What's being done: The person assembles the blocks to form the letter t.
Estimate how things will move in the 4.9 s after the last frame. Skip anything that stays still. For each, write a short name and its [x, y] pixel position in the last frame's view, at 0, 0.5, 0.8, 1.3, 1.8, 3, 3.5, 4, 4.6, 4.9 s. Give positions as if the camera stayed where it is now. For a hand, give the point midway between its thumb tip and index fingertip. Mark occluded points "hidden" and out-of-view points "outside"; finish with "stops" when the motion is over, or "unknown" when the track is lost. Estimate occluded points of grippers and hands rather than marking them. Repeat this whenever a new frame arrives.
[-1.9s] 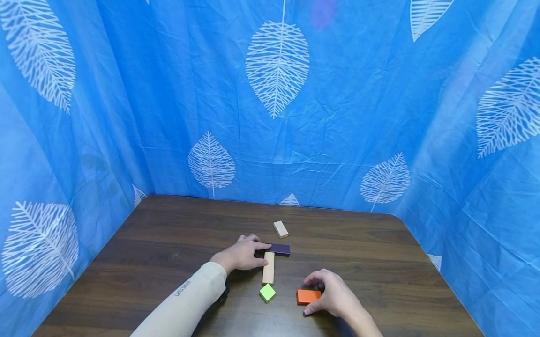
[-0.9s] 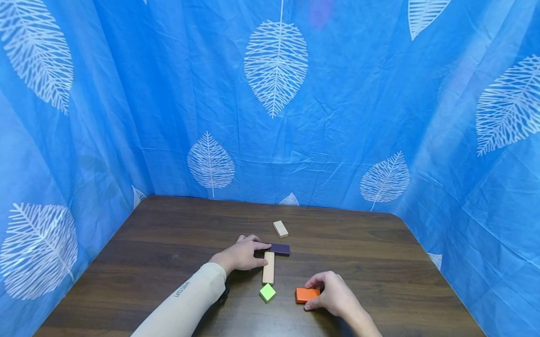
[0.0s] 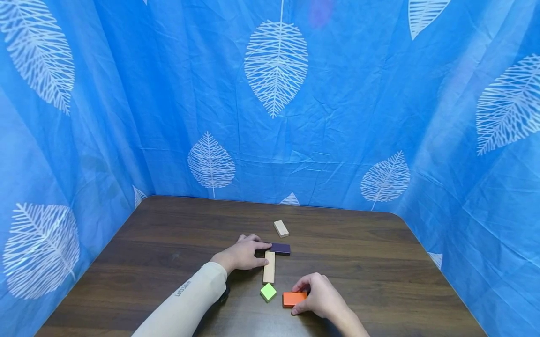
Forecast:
orange rectangular block: [294, 300] [287, 303] stops
right hand: [294, 306] [287, 310] [285, 311] [282, 311] [282, 311] [281, 311] [281, 311] [281, 311] [281, 306] [283, 303]

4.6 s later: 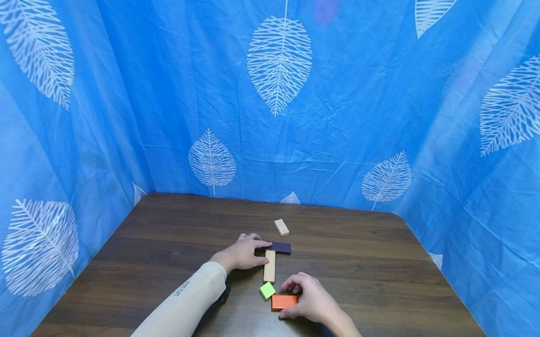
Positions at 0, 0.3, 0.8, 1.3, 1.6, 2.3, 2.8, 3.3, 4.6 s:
right hand: [281, 306] [284, 303] [287, 301] [292, 280] [294, 265] [296, 242] [295, 234] [289, 228] [281, 229]

